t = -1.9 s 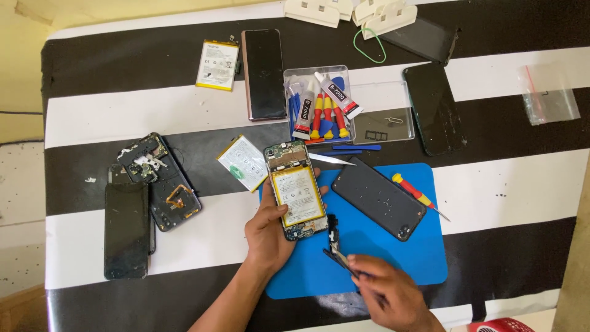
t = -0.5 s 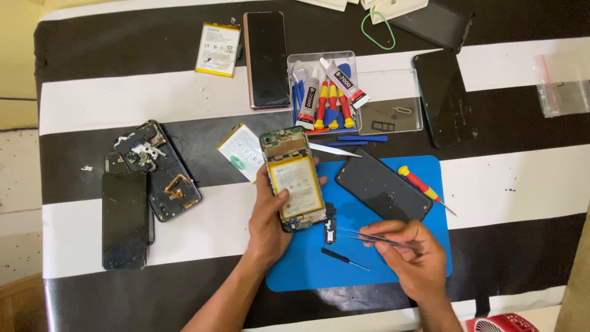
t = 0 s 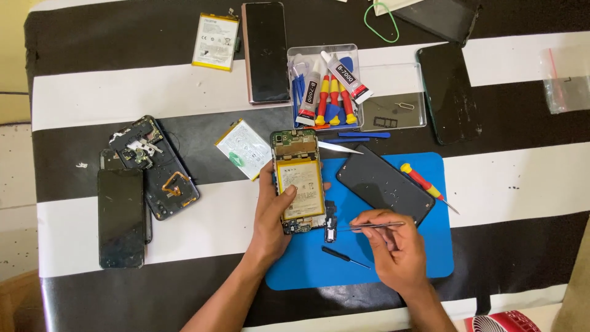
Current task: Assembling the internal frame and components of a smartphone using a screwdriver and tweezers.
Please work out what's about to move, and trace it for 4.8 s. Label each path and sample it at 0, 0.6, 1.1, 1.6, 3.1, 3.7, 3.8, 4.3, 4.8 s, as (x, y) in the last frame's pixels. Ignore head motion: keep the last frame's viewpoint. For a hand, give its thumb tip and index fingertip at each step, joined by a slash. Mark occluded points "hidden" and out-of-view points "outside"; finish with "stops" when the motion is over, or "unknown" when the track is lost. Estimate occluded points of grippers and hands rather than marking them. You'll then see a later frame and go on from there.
small black speaker cover: (330, 222) (330, 222) (331, 218) (335, 215) (335, 214) (333, 218) (335, 227) (334, 228) (330, 239)
metal tweezers: (371, 226) (367, 226) (368, 228) (375, 219) (382, 219) (376, 214) (371, 220) (382, 200) (369, 216)
left hand: (294, 187)/(287, 159) (291, 185)/(288, 154) (292, 185)/(286, 155) (291, 186)/(285, 154) (285, 183)/(289, 153) (278, 184)/(279, 154) stops
right hand: (366, 231)/(372, 223) (359, 234)/(365, 223) (359, 235)/(366, 224) (368, 226)/(377, 214) (375, 221)/(396, 210) (372, 219)/(380, 204) (369, 224)/(373, 210) (379, 204)/(386, 190) (366, 220)/(368, 201)

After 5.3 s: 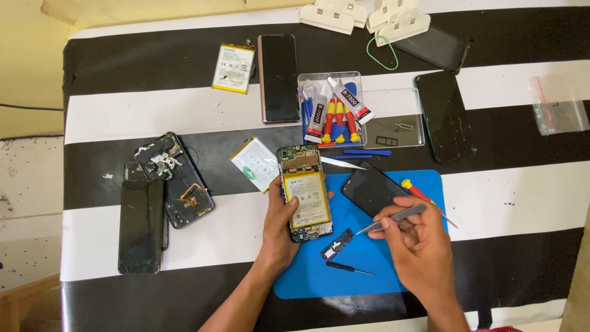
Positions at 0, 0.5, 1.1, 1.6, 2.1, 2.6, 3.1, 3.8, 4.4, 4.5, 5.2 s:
opened smartphone with yellow-edged battery: (304, 193) (305, 193) (303, 192) (303, 193) (303, 194) (299, 191) (307, 200) (314, 206) (311, 202) (311, 200) (313, 188)
small black speaker cover: (336, 244) (336, 244) (356, 234) (322, 241) (320, 243) hidden hidden (338, 238) (354, 236) (365, 235) (336, 228)
metal tweezers: (389, 220) (382, 227) (392, 225) (381, 240) (365, 224) (348, 241) (367, 272) (382, 227) (406, 230) (419, 232) (396, 212)
left hand: (295, 199)/(291, 172) (295, 200)/(290, 176) (291, 198)/(290, 172) (289, 199)/(290, 171) (292, 199)/(290, 173) (280, 198)/(282, 168) (291, 209)/(295, 176) (299, 211)/(301, 186) (289, 209)/(293, 177) (291, 207)/(294, 175) (311, 228)/(298, 171)
right hand: (385, 222)/(394, 203) (378, 227)/(386, 217) (387, 226)/(398, 214) (375, 247)/(380, 233) (359, 227)/(362, 217) (378, 256)/(371, 259) (366, 288)/(364, 281) (383, 227)/(385, 219) (410, 230)/(413, 220) (424, 229)/(429, 219) (400, 209)/(405, 197)

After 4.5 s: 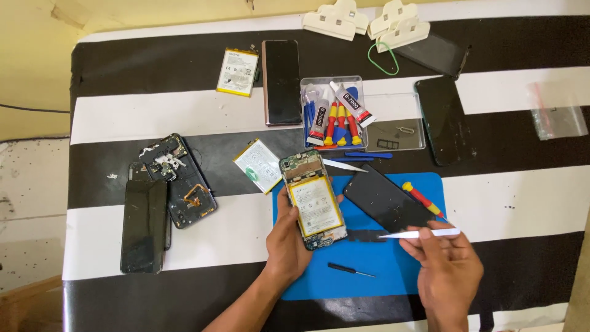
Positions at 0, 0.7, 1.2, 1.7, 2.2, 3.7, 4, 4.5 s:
opened smartphone with yellow-edged battery: (313, 201) (315, 189) (318, 192) (319, 193) (318, 193) (316, 194) (317, 193) (319, 190)
small black speaker cover: (366, 236) (337, 229) (330, 232) (332, 233) (332, 233) (329, 237) (331, 235) (333, 231)
metal tweezers: (419, 234) (397, 214) (381, 220) (382, 221) (406, 220) (361, 219) stops
left hand: (293, 208)/(296, 177) (312, 229)/(300, 173) (318, 238)/(300, 171) (325, 240)/(301, 173) (324, 236)/(299, 172) (315, 244)/(298, 174) (320, 242)/(300, 174) (316, 248)/(303, 168)
right hand: (425, 231)/(430, 221) (400, 211)/(405, 199) (385, 216)/(388, 206) (386, 218)/(390, 208) (413, 215)/(415, 207) (351, 232)/(336, 214) (348, 234)/(338, 208) (349, 225)/(338, 204)

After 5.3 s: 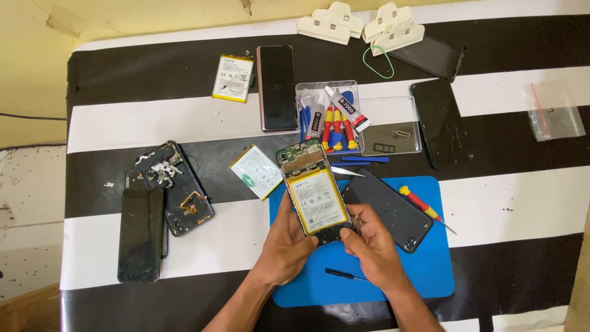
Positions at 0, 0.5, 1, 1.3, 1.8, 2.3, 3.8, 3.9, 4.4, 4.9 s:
opened smartphone with yellow-edged battery: (315, 192) (310, 195) (295, 204) (287, 204) (285, 214) (278, 206) (286, 207) stops
small black speaker cover: (333, 233) (340, 231) (331, 228) (323, 226) (327, 239) (319, 221) (324, 230) (325, 229) (325, 231) (329, 233)
metal tweezers: (357, 223) (356, 223) (354, 222) (361, 215) (348, 241) (351, 247) stops
small black screwdriver: (348, 276) (348, 276) (348, 276) (348, 276) (348, 276) (335, 271) (361, 236) (361, 236) (365, 235) (366, 234)
left hand: (320, 239)/(297, 182) (323, 237)/(297, 183) (327, 238)/(304, 176) (315, 233)/(294, 177) (319, 248)/(293, 183) (313, 230)/(284, 178) (316, 235)/(293, 178) stops
right hand: (342, 230)/(338, 212) (344, 227)/(341, 203) (334, 223)/(338, 208) (361, 222)/(353, 215) (342, 247)/(341, 234) (337, 283)/(333, 265) (368, 241)/(384, 230) (369, 240)/(386, 231) (374, 237)/(394, 231) (375, 236)/(395, 230)

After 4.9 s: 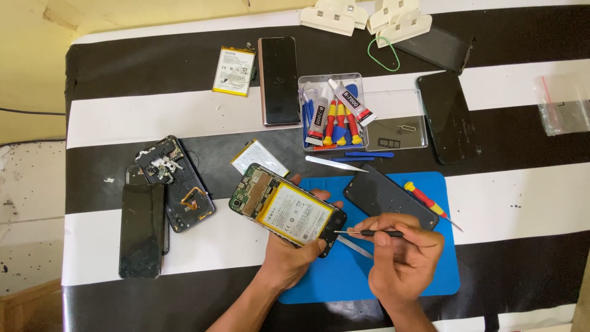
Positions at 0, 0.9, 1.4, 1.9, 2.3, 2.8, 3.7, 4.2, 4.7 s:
opened smartphone with yellow-edged battery: (289, 209) (289, 209) (291, 213) (285, 208) (279, 207) (280, 207) (291, 207) (302, 192) (315, 188)
small black speaker cover: (332, 232) (332, 233) (331, 238) (327, 228) (324, 220) (324, 222) (332, 235) (335, 230) (321, 232)
left hand: (327, 240)/(298, 179) (325, 239)/(300, 179) (322, 242)/(299, 183) (321, 234)/(291, 177) (318, 229)/(284, 180) (314, 239)/(288, 178) (323, 246)/(310, 194) (321, 235)/(298, 190) (320, 237)/(312, 198)
right hand: (379, 235)/(400, 229) (394, 217)/(403, 202) (343, 232)/(342, 236) (336, 229)/(334, 223) (323, 241)/(323, 255) (324, 242)/(332, 253) (348, 226)/(346, 230) (348, 223)/(353, 232) (343, 225)/(345, 225)

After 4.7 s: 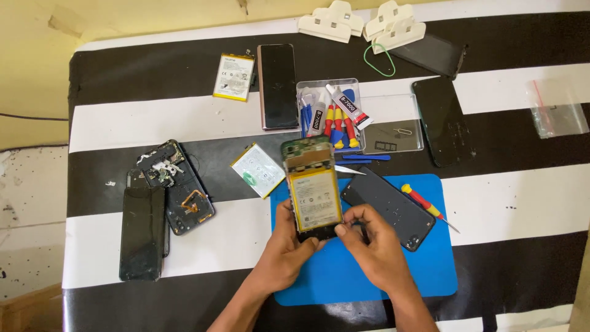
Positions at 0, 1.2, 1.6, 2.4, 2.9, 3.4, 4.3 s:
opened smartphone with yellow-edged battery: (313, 190) (310, 179) (319, 185) (323, 192) (323, 192) (323, 194) (330, 196)
small black speaker cover: (319, 233) (285, 214) (293, 215) (292, 215) (291, 216) (292, 217) (300, 220)
red and yellow screwdriver: (423, 202) (423, 202) (423, 202) (421, 196) (475, 198) (430, 232) (439, 230)
left hand: (318, 238)/(309, 200) (274, 203)/(282, 189) (284, 205)/(289, 188) (284, 203)/(294, 189) (284, 202)/(294, 189) (286, 203)/(295, 189) (293, 210)/(301, 191)
right hand: (340, 226)/(342, 226) (323, 296)/(307, 278) (350, 261)/(353, 240) (424, 205)/(422, 172) (460, 209)/(505, 187) (418, 241)/(453, 226) (425, 239)/(469, 226)

